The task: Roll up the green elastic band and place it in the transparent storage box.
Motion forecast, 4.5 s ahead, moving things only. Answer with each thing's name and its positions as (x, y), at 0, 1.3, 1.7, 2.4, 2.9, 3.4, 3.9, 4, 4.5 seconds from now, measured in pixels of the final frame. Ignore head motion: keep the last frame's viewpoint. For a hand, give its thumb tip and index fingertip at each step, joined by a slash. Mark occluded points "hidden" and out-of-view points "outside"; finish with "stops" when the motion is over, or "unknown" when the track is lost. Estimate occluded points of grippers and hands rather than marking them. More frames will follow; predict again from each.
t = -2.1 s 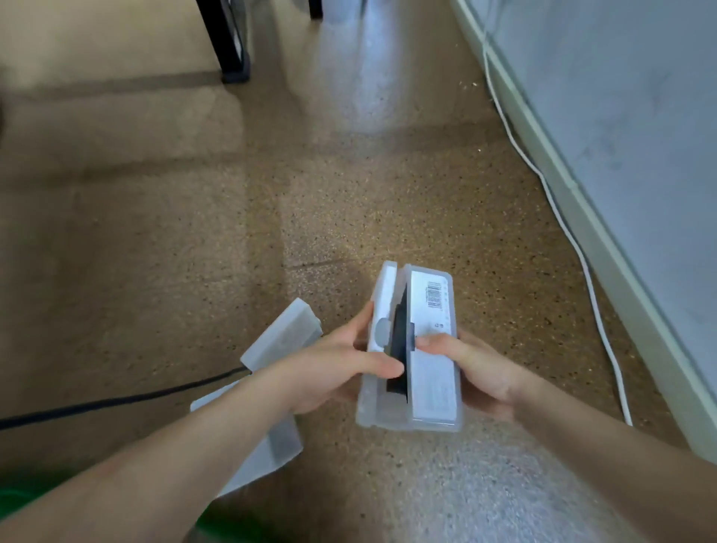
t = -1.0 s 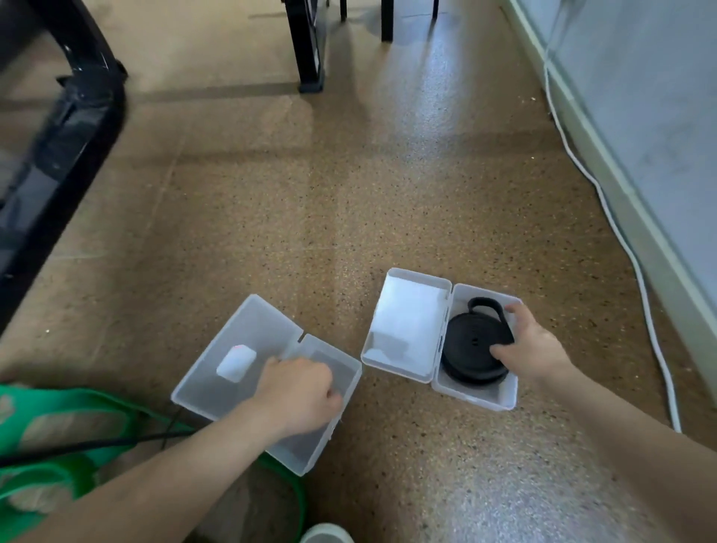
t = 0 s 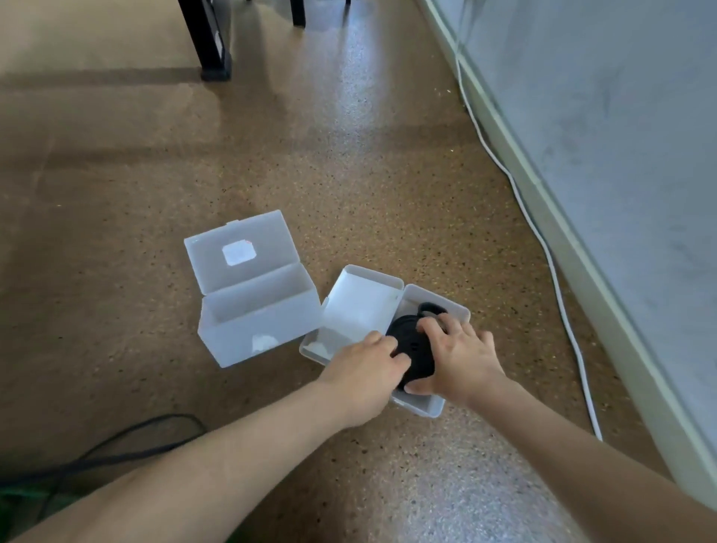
rolled black elastic band: (414, 347) (420, 328) (418, 296) (415, 259) (395, 271) (374, 285) (347, 296) (346, 304) (332, 364)
left hand: (389, 373)/(399, 360) (409, 342)/(405, 321) (399, 305)/(387, 276) (386, 283)/(384, 281) (369, 293)/(362, 282) (356, 295)/(352, 288) (329, 307)/(326, 300) (329, 314)/(325, 303) (314, 369)/(316, 359)
right hand: (403, 384)/(421, 322) (444, 351)/(423, 321) (434, 304)/(430, 291) (429, 273)/(417, 275) (406, 283)/(394, 285) (406, 284)/(394, 287) (405, 333)/(424, 312) (404, 318)/(411, 295) (398, 326)/(399, 315)

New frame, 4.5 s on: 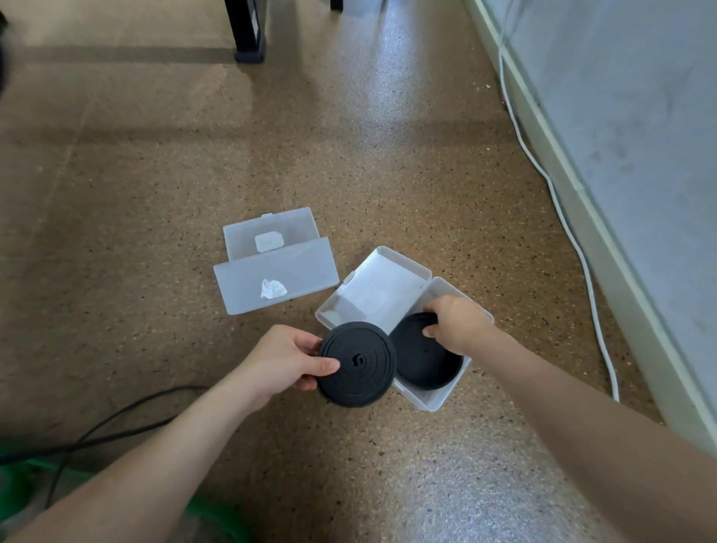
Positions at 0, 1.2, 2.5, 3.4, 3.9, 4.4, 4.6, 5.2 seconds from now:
translucent storage box with red-bordered sticker: (276, 266) (289, 271) (309, 296) (251, 284) (268, 308) (254, 307) stops
rolled black elastic band: (356, 363) (316, 364) (340, 366) (246, 387) (252, 421) (238, 408) (263, 442) (311, 448)
rolled black elastic band: (427, 350) (415, 353) (451, 321) (400, 308) (254, 336) (229, 334) (224, 337) (219, 350)
left hand: (337, 367)/(340, 356) (299, 364)/(309, 325) (316, 373)/(303, 311) (215, 368)/(226, 371) (232, 402)/(241, 397) (213, 401)/(243, 368) (242, 436)/(253, 404) (294, 435)/(291, 399)
right hand: (422, 328)/(423, 317) (433, 328)/(423, 320) (466, 295)/(454, 286) (428, 291)/(415, 281) (321, 298)/(314, 305) (297, 310)/(299, 303) (293, 305)/(294, 300) (290, 307)/(294, 302)

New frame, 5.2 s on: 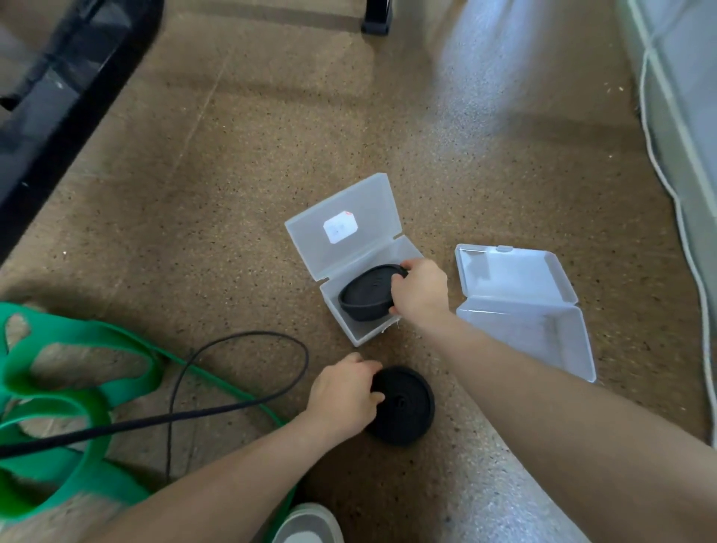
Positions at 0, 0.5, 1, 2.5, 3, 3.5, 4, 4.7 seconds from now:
rolled black elastic band: (398, 405) (399, 403) (399, 404) (384, 284) (388, 286) (387, 291) (379, 277) hidden
left hand: (385, 390)/(382, 358) (382, 395)/(399, 354) (383, 392)/(389, 353) (403, 247)/(409, 237) (398, 248)/(411, 240) (402, 274)/(408, 262) (338, 232)/(326, 207) (357, 328)/(351, 289)
right hand: (401, 274)/(400, 270) (373, 292)/(382, 273) (428, 328)/(428, 324) (391, 265)/(391, 273) (386, 280)/(394, 269) (382, 304)/(400, 254) (382, 297)/(408, 255) (394, 299)/(419, 235)

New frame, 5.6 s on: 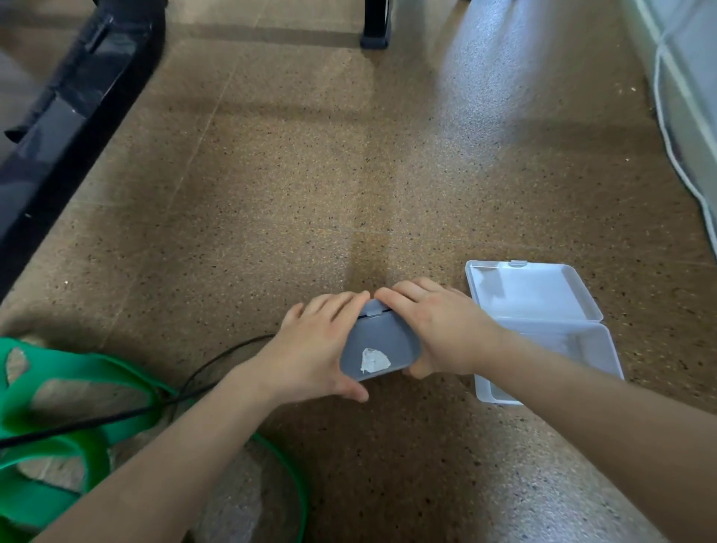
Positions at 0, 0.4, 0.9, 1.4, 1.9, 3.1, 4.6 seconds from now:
translucent storage box with red-bordered sticker: (379, 339) (384, 337) (377, 339) (379, 341) (392, 336) (386, 347) (393, 372)
left hand: (365, 388)/(366, 294) (361, 385)/(370, 328) (359, 385)/(359, 333) (365, 391)/(360, 333) (383, 376)/(382, 279) (373, 317)/(367, 311) (354, 384)/(366, 353)
right hand: (405, 371)/(376, 295) (382, 320)/(370, 299) (396, 388)/(373, 298) (386, 375)/(373, 303) (412, 312)/(415, 322) (399, 302)/(423, 285) (383, 358)/(390, 306)

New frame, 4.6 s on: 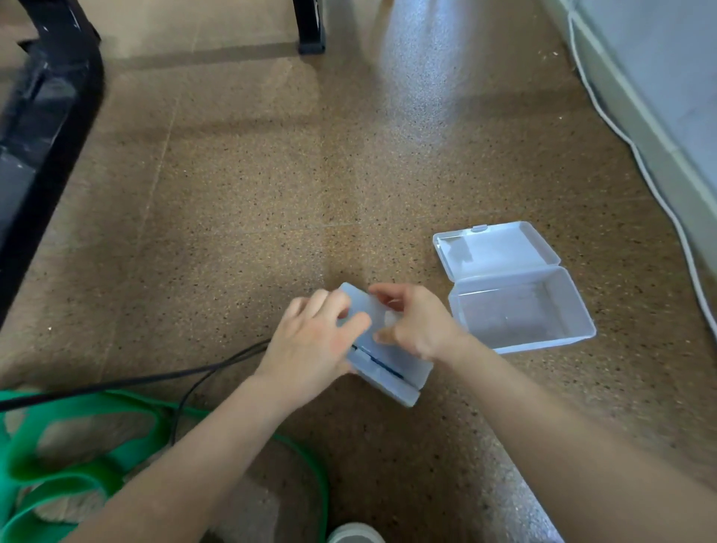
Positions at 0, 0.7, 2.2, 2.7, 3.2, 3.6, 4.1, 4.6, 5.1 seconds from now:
translucent storage box with red-bordered sticker: (381, 345) (391, 346) (369, 339) (368, 334) (368, 342) (380, 347) (364, 293) (364, 287) (369, 323)
left hand: (348, 363)/(352, 331) (364, 379)/(351, 347) (351, 353)/(355, 347) (323, 346)/(321, 325) (324, 360)/(320, 336) (366, 375)/(353, 344) (358, 285)/(340, 315) (352, 275)/(363, 305) (365, 371)/(359, 300)
right hand: (370, 333)/(368, 286) (416, 377)/(416, 345) (380, 359)/(384, 347) (379, 341)/(385, 335) (380, 375)/(397, 344) (398, 387)/(402, 354) (335, 358)/(351, 287) (377, 323)/(361, 278) (391, 365)/(369, 287)

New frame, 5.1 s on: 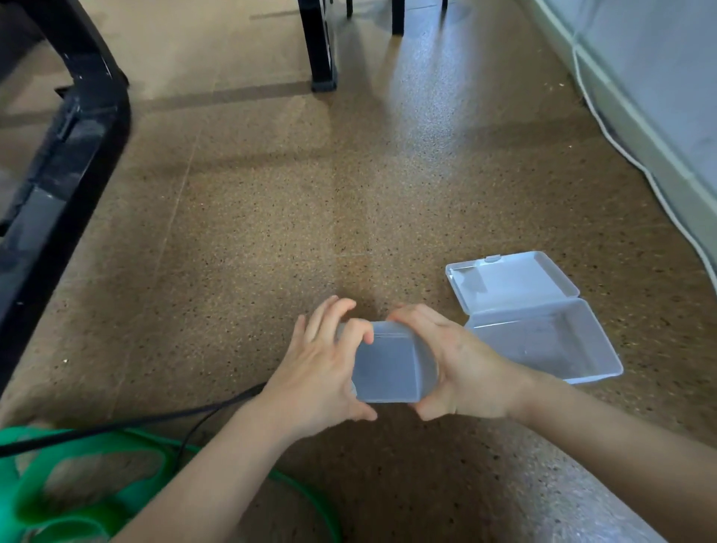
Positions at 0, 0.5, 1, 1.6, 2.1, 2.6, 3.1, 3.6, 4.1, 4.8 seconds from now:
clear plastic box with rounded corners and barcode label: (532, 321) (532, 321) (532, 321) (532, 321) (532, 321) (532, 321) (532, 321) (532, 321) (545, 314) (625, 325)
translucent storage box with red-bordered sticker: (383, 362) (397, 368) (394, 368) (390, 370) (388, 368) (385, 369) (396, 388) (513, 132) (670, 239) outside
left hand: (379, 412)/(373, 338) (404, 418)/(392, 353) (394, 404)/(382, 319) (382, 354)/(376, 343) (386, 365)/(375, 336) (378, 420)/(366, 339) (380, 438)/(380, 351) (450, 213)/(471, 104) (524, 302)/(517, 295) (526, 312)/(540, 305)
right hand: (407, 407)/(383, 325) (425, 406)/(407, 323) (419, 407)/(405, 331) (392, 351)/(393, 333) (389, 348)/(393, 335) (384, 396)/(390, 338) (402, 375)/(405, 335) (597, 125)/(538, 184) (680, 250)/(680, 267) (679, 364)/(661, 311)

